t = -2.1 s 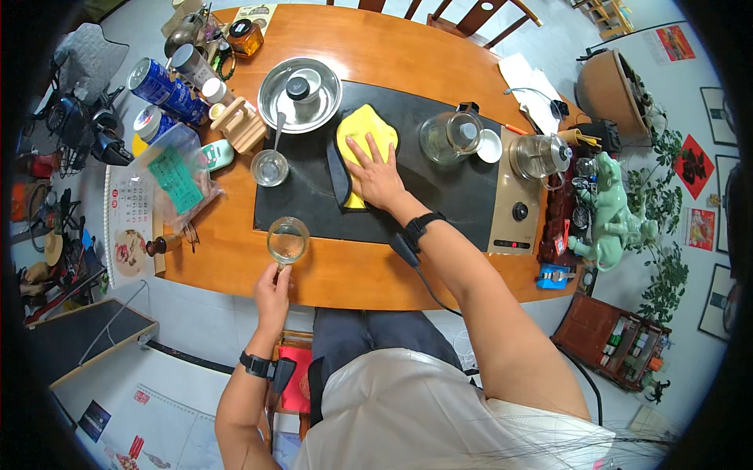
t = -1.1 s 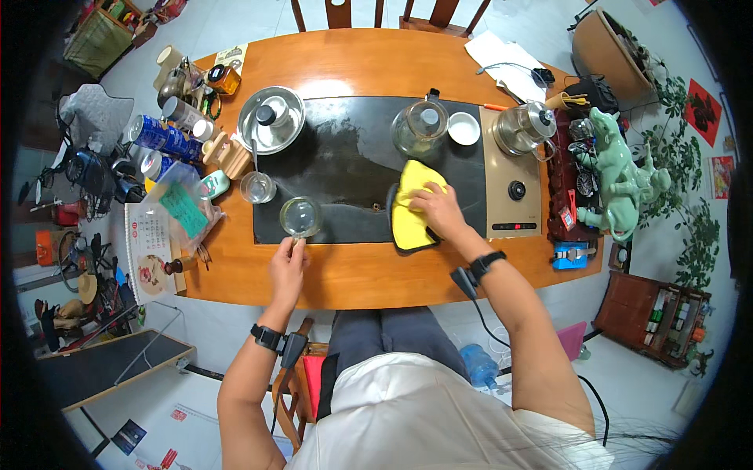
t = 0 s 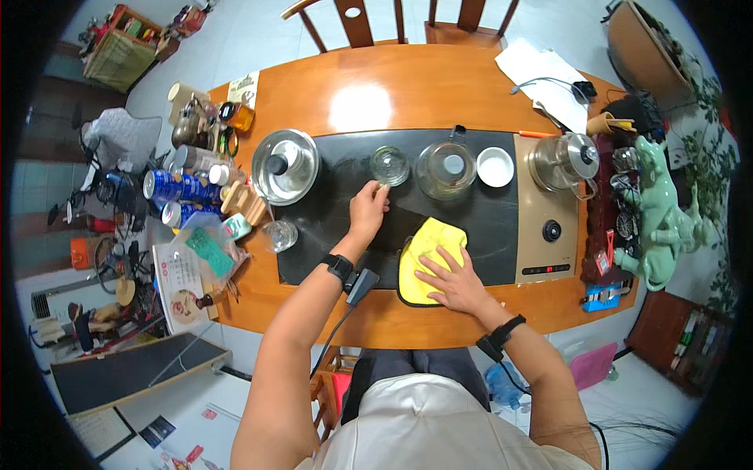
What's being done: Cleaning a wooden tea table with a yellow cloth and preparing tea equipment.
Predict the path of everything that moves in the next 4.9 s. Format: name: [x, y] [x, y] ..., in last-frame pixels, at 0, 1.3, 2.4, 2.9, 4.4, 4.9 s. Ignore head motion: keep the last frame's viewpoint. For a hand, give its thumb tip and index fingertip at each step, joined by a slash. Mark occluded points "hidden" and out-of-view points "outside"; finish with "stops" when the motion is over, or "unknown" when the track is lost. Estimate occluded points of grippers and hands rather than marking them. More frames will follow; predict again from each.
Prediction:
yellow cleaning cloth: [431, 261] [453, 280] [510, 300] [442, 299] [373, 312] [276, 313]
left hand: [387, 185]/[388, 190] [297, 328]/[275, 300] [289, 325]/[271, 295] [281, 323]/[262, 292] [318, 331]/[302, 312] [259, 338]/[249, 325]
right hand: [432, 296]/[417, 273] [454, 285]/[441, 265] [496, 314]/[502, 293] [426, 322]/[427, 304] [395, 338]/[366, 332] [298, 332]/[278, 331]

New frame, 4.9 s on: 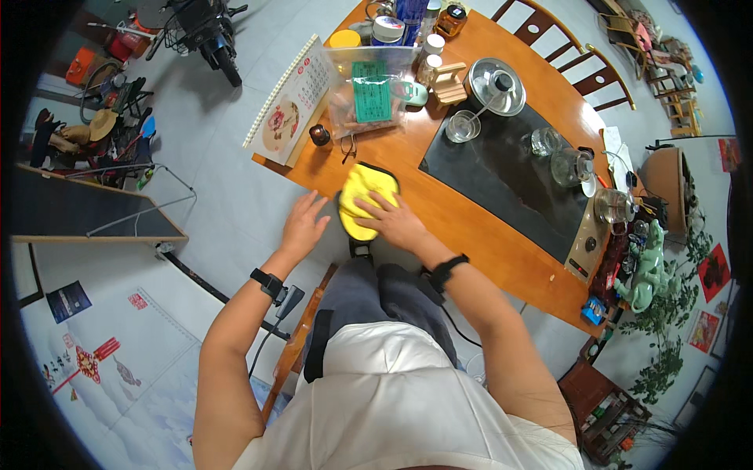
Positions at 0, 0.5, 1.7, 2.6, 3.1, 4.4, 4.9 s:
yellow cleaning cloth: [367, 200] [497, 252] [417, 188] [419, 182] [419, 200] [464, 228] [471, 217]
eyeglasses: [348, 147] [348, 147] hidden [385, 161] [356, 166] [369, 174] [369, 174]
left hand: [326, 218]/[323, 198] [355, 192]/[348, 172] [353, 138]/[354, 146] [376, 168]/[370, 175] [337, 162]/[330, 170] [268, 150]/[265, 148] [335, 191]/[333, 179]
right hand: [380, 230]/[357, 219] [483, 279]/[481, 254] [420, 216]/[403, 202] [421, 209]/[408, 194] [413, 231]/[404, 214] [462, 251]/[451, 236] [453, 239]/[452, 217]

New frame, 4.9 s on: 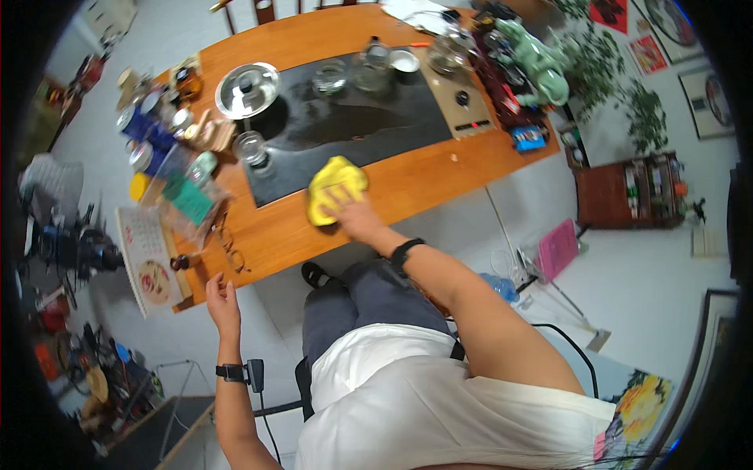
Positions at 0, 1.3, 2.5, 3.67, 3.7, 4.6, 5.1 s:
yellow cleaning cloth: [337, 190] [444, 155] [490, 185] [547, 144] [546, 142] [544, 132] [543, 125]
wristwatch: hidden [529, 135] [529, 135] [529, 135] [529, 135] [531, 133] [514, 92]
left hand: [228, 282]/[221, 275] [339, 220]/[334, 171] [340, 208]/[336, 161] [495, 150]/[480, 134] [496, 147]/[480, 132] [509, 145]/[506, 148] [502, 102]/[497, 101]
right hand: [342, 220]/[323, 207] [439, 175]/[431, 159] [488, 203]/[480, 191] [545, 152]/[540, 143] [545, 150]/[540, 141] [545, 142]/[538, 132] [542, 134]/[536, 125]

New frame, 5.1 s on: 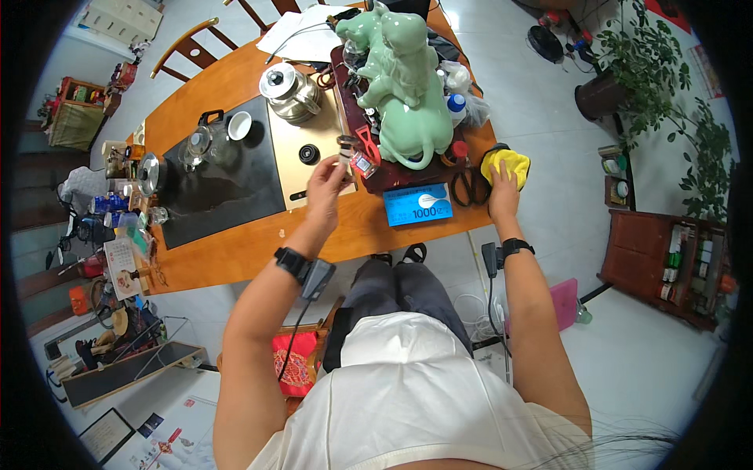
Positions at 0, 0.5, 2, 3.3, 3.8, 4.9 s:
yellow cleaning cloth: [505, 168] [501, 180] [464, 235] [386, 233] [318, 239] [486, 168]
wristwatch: [346, 150] [375, 165] hidden hidden hidden hidden
blue box: [418, 204] [418, 204] [363, 233] [253, 74] stops
left hand: [343, 163]/[344, 159] [371, 171]/[370, 159] [357, 264]/[348, 225] [254, 140]/[236, 135] [292, 260]/[274, 234] [381, 241]/[379, 206]
right hand: [497, 183]/[492, 167] [489, 196]/[488, 178] [478, 255]/[463, 242] [398, 251]/[382, 246] [331, 256]/[316, 256] [489, 184]/[486, 161]

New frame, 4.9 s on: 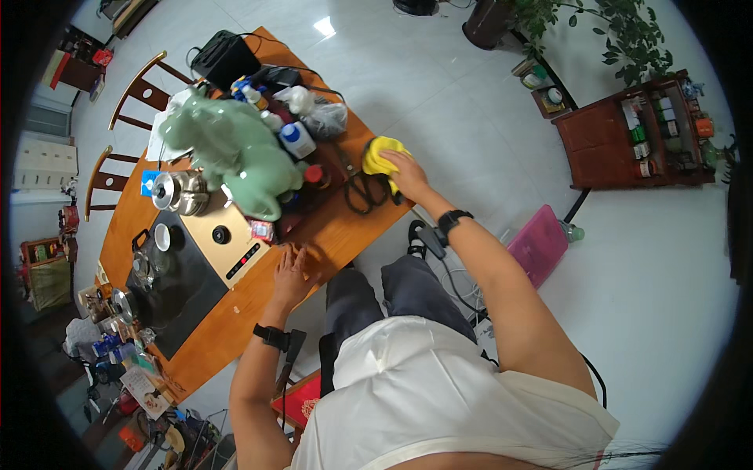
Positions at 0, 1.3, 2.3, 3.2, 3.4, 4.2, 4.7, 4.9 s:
yellow cleaning cloth: [385, 160] [434, 182] [353, 60] [272, 31] [251, 48] [257, 51] [261, 47] [246, 68]
left hand: [319, 275]/[303, 245] [353, 246]/[325, 240] [392, 178]/[350, 162] [374, 78]/[347, 84] [346, 45]/[321, 45] [294, 50]/[261, 60] [302, 43]/[265, 59] [304, 39]/[269, 58]
right hand: [395, 174]/[381, 153] [440, 183]/[419, 172] [358, 60]/[343, 51] [285, 32]/[266, 32] [262, 53]/[246, 58] [259, 45]/[245, 53] [266, 46]/[249, 52] [249, 63]/[235, 71]

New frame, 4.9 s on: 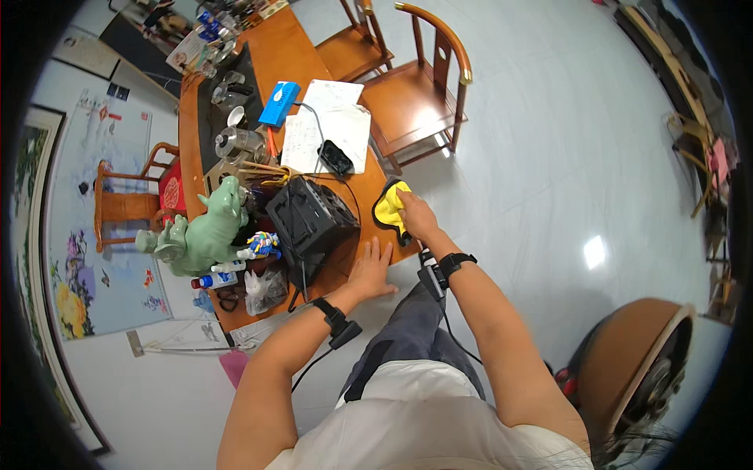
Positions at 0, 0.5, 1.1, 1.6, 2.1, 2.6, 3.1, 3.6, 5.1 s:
yellow cleaning cloth: [394, 208] [427, 229] [457, 50] [460, 62] [417, 19] [471, 51] outside outside [374, 36]
left hand: [394, 290]/[388, 243] [401, 290]/[387, 250] [452, 193]/[426, 186] [467, 92]/[447, 89] [480, 101]/[470, 97] [483, 101]/[474, 103] [388, 25]/[364, 23] [370, 8]/[357, 17] [368, 9]/[361, 17]
right hand: [401, 212]/[399, 191] [430, 226]/[422, 215] [458, 54]/[447, 42] [468, 76]/[452, 67] [419, 23]/[404, 16] [466, 50]/[463, 54] [381, 2]/[365, 1] outside [376, 38]/[369, 34]

